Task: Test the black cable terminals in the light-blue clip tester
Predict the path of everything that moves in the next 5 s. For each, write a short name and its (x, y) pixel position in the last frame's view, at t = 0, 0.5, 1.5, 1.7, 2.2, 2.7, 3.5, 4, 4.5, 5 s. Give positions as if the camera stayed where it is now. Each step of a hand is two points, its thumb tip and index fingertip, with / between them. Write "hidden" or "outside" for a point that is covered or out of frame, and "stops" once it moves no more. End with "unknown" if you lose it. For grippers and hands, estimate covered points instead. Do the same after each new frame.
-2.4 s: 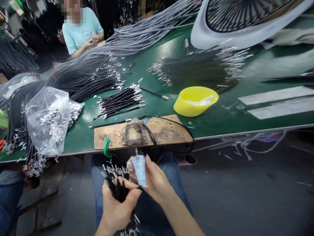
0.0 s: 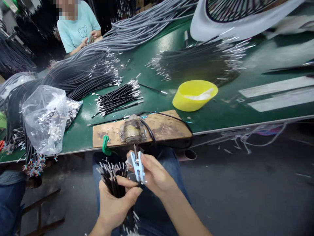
bundle of short black cables: (117, 188) (117, 194) (122, 195) (124, 197) (121, 194) (117, 189) (128, 201) (123, 200) (125, 199) (120, 196)
left hand: (138, 186)/(137, 189) (138, 190)/(139, 189) (135, 189)/(136, 201) (145, 194)/(137, 207) (143, 194)/(142, 200) (139, 187)/(139, 193) (142, 195)/(146, 216) (134, 192)/(140, 203) (142, 197)/(138, 204) (140, 193)/(140, 197)
right hand: (139, 155)/(127, 158) (149, 164)/(144, 169) (141, 184)/(137, 184) (142, 184)/(142, 192) (146, 186)/(138, 189) (138, 156)/(129, 158) (132, 188)/(131, 190) (141, 185)/(136, 195) (141, 183)/(145, 194) (140, 185)/(136, 187)

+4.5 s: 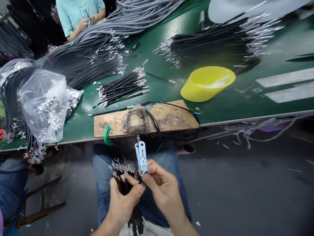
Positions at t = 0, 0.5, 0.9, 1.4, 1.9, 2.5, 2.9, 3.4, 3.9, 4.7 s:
bundle of short black cables: (125, 187) (120, 184) (118, 182) (116, 185) (119, 185) (125, 188) (124, 185) (126, 186) (122, 183) (120, 178)
left hand: (142, 184)/(137, 191) (141, 181)/(140, 185) (139, 179)/(137, 183) (136, 181)/(133, 186) (134, 178)/(135, 173) (141, 185)/(144, 193) (139, 180)/(138, 188) (146, 182)/(135, 184) (143, 182)/(141, 187) (141, 172)/(139, 178)
right hand: (142, 172)/(145, 182) (142, 173)/(137, 175) (139, 143)/(131, 151) (162, 148)/(144, 152) (158, 172)/(152, 172) (134, 177)/(135, 181) (140, 175)/(132, 174) (143, 174)/(145, 183) (145, 176)/(142, 180) (148, 141)/(133, 149)

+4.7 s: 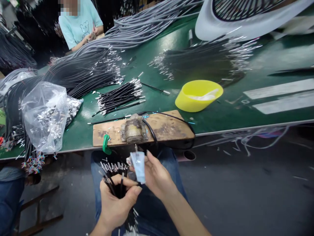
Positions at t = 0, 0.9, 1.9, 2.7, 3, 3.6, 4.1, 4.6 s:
bundle of short black cables: (119, 189) (121, 198) (123, 203) (120, 199) (120, 197) (121, 196) (119, 191) (119, 196)
left hand: (140, 183)/(138, 190) (136, 192)/(137, 200) (137, 195)/(143, 203) (135, 191)/(136, 202) (133, 191)/(133, 201) (143, 200)/(143, 204) (138, 187)/(139, 190) (138, 192)/(140, 192)
right hand: (146, 151)/(131, 159) (139, 183)/(138, 194) (151, 190)/(149, 196) (149, 184)/(150, 192) (142, 186)/(142, 195) (147, 195)/(143, 198) (140, 153)/(128, 157) (150, 168)/(148, 172)

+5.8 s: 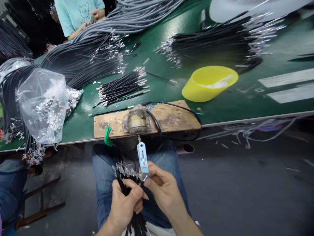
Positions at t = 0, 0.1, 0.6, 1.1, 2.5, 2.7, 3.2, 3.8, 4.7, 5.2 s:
bundle of short black cables: (127, 188) (126, 189) (123, 188) (123, 188) (119, 188) (114, 184) (121, 184) (121, 185) (121, 184) (123, 187)
left hand: (139, 183)/(140, 195) (144, 187)/(140, 196) (134, 178)/(138, 192) (132, 176)/(137, 192) (141, 187)/(142, 188) (134, 183)/(133, 182) (131, 179)/(132, 188) (143, 187)/(140, 188) (136, 178)/(139, 172) (137, 185)/(134, 188)
right hand: (144, 177)/(145, 185) (145, 175)/(146, 182) (145, 172)/(146, 177) (144, 177)/(135, 177) (146, 150)/(142, 161) (149, 148)/(139, 161) (142, 170)/(142, 172) (144, 155)/(141, 161) (155, 166)/(156, 174) (138, 176)/(138, 186)

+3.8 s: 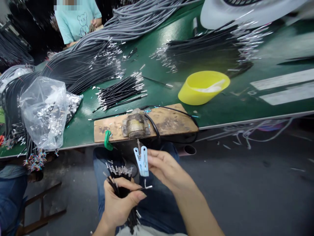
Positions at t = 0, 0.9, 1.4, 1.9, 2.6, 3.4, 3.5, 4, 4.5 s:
bundle of short black cables: (122, 190) (122, 189) (124, 192) (127, 193) (131, 191) (120, 187) (120, 183) (122, 184) (132, 199)
left hand: (144, 191)/(141, 192) (137, 183)/(139, 176) (138, 189)/(135, 192) (145, 192)/(139, 193) (146, 191)/(141, 201) (144, 190)/(140, 190) (143, 184)/(139, 184) (143, 186)/(139, 189) (146, 197)/(149, 199)
right hand: (144, 159)/(141, 165) (155, 170)/(157, 178) (139, 181)/(139, 190) (141, 177)/(137, 180) (147, 181)/(148, 188) (143, 150)/(131, 154) (141, 150)/(131, 154) (154, 145)/(147, 159) (134, 180)/(135, 187)

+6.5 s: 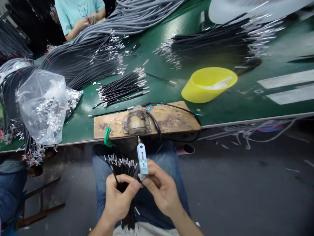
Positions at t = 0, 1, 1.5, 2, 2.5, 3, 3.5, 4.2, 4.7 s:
bundle of short black cables: (124, 184) (121, 183) (124, 183) (121, 183) (119, 176) (119, 183) (126, 185) (126, 189) (128, 188)
left hand: (136, 178)/(140, 187) (135, 180)/(138, 179) (138, 178)/(141, 191) (142, 189)/(141, 191) (138, 178)/(139, 180) (140, 185)/(141, 184) (138, 188)/(142, 186) (140, 189)/(143, 193) (138, 187)/(142, 192)
right hand: (140, 176)/(139, 181) (144, 176)/(143, 174) (140, 184)/(141, 184) (139, 176)/(138, 174) (142, 146)/(129, 152) (159, 158)/(152, 158) (137, 179)/(139, 186) (150, 166)/(150, 180) (144, 178)/(140, 184)

